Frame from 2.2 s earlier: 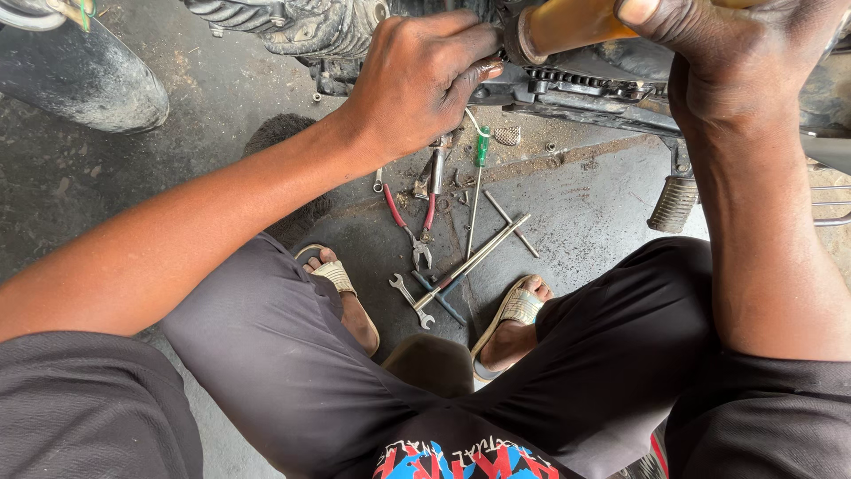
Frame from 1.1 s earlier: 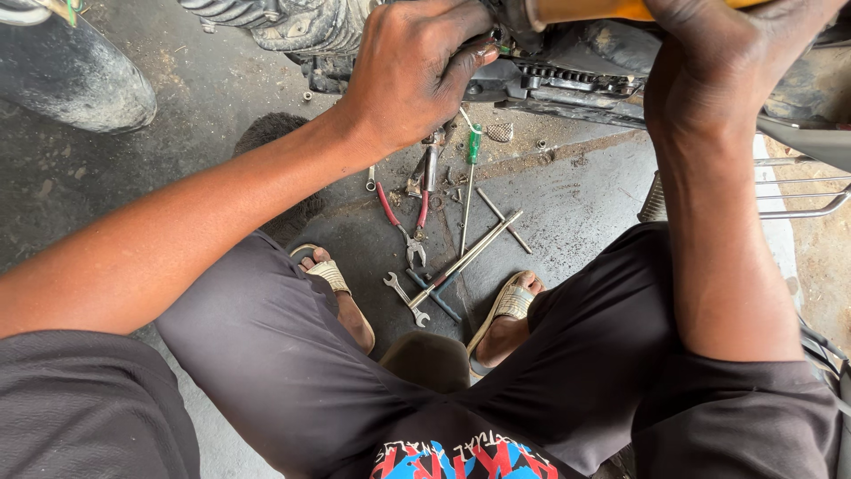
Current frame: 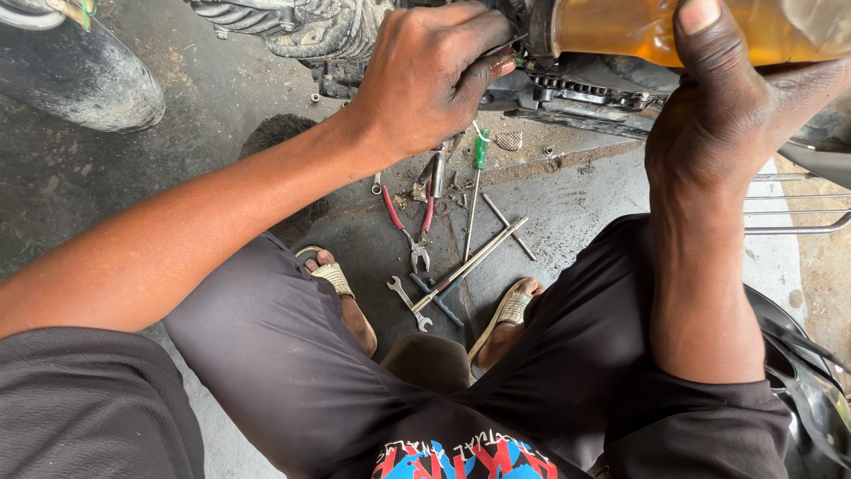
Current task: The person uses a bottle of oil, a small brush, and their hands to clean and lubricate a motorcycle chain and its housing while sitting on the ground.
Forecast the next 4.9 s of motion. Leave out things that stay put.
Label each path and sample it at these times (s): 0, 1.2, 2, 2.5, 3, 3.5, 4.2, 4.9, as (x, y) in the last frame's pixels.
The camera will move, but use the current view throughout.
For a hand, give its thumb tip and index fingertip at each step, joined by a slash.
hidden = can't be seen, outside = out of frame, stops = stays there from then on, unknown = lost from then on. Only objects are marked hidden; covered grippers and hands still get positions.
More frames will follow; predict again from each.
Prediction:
clear bottle of amber oil with black cap: (672, 29) (688, 33) stops
right hand: (696, 29)/outside (690, 44)/outside (701, 42)/outside (713, 32)/outside (705, 38)/outside (704, 39)/outside (701, 41)/outside (698, 35)/outside

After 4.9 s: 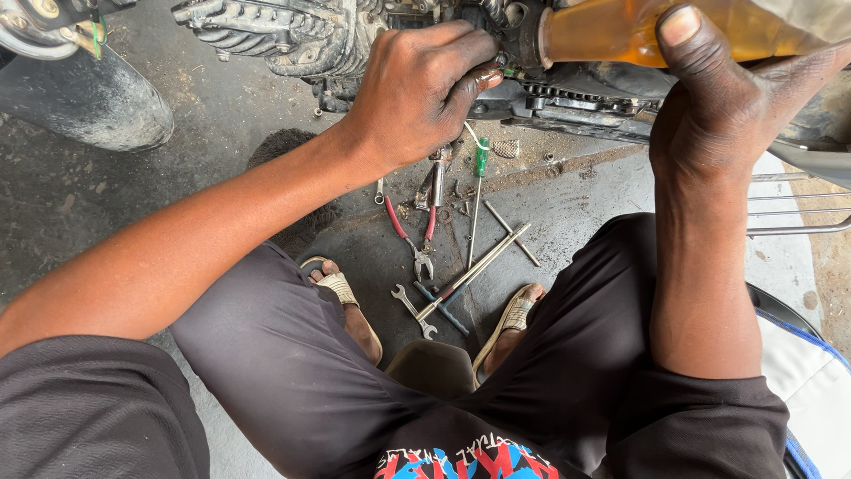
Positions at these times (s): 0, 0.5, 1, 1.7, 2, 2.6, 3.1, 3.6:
clear bottle of amber oil with black cap: (672, 31) (668, 31) (667, 30) (666, 31) (668, 34) (677, 63) (685, 88) (661, 73)
right hand: (679, 38)/outside (673, 37)/outside (673, 41)/outside (669, 50)/outside (666, 52)/outside (685, 54)/(723, 68) (680, 65)/(730, 57) (654, 65)/(748, 45)

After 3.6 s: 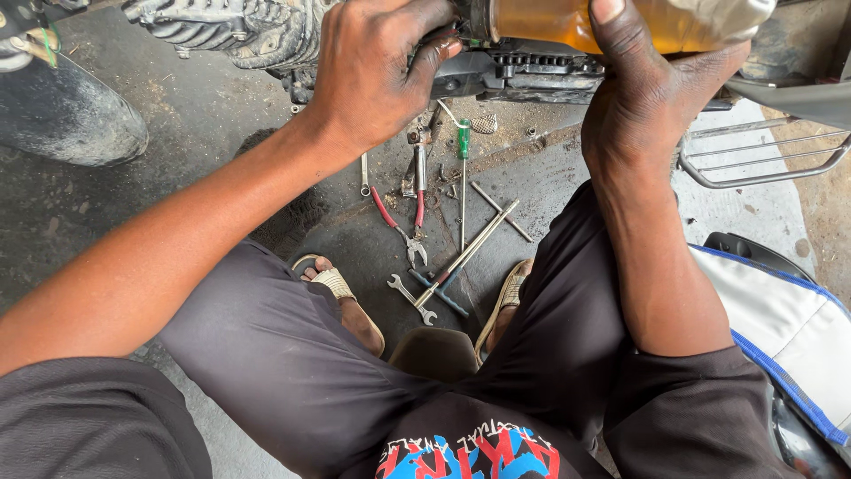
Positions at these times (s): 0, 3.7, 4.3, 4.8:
clear bottle of amber oil with black cap: (618, 21) hidden hidden (749, 56)

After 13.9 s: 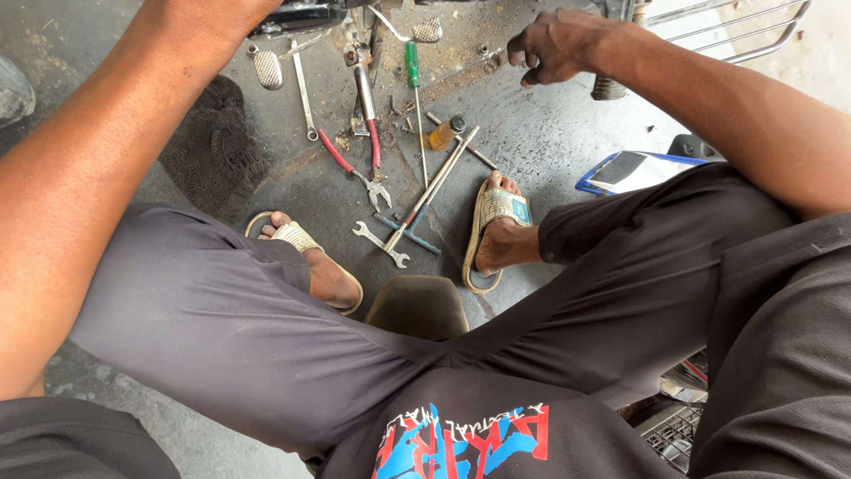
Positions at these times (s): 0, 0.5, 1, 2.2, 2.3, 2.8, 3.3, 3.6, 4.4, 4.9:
small white brush: hidden hidden hidden hidden hidden (414, 98) outside outside outside outside
right hand: (525, 84)/(517, 59) outside outside outside outside (430, 85)/(435, 97) outside outside outside outside

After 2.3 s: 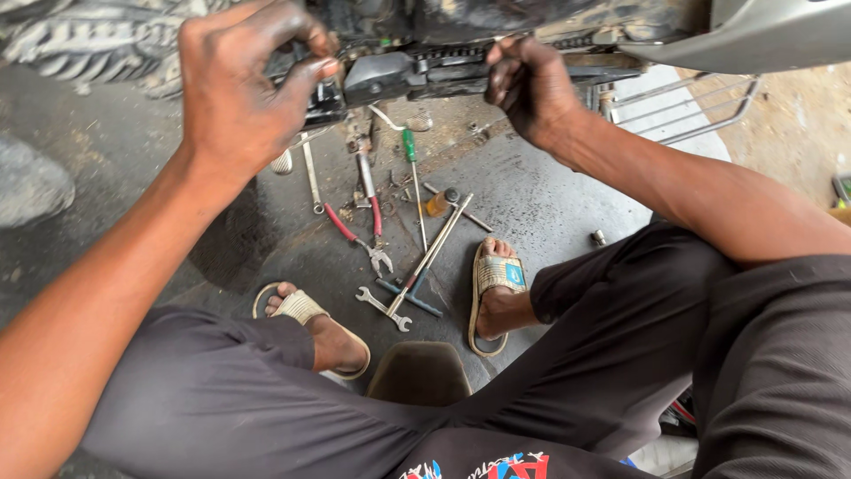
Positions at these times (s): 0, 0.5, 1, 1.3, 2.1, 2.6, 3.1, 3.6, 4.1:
small white brush: hidden (415, 196) (481, 57) (458, 69) (437, 60) (445, 55) hidden hidden hidden
left hand: (319, 57)/(317, 54) (331, 58)/(329, 58) (337, 65)/(323, 56) (331, 66)/(321, 57) (339, 71)/(328, 58) (335, 67)/(327, 57) (332, 62)/(325, 53) (336, 54)/(322, 42) (334, 63)/(322, 50)
right hand: (505, 50)/(502, 57) (428, 184)/(433, 194) (500, 62)/(519, 88) (482, 82)/(480, 92) (456, 69)/(442, 84) (452, 63)/(432, 65) (452, 106)/(424, 57) (437, 104)/(414, 59) (440, 99)/(426, 62)

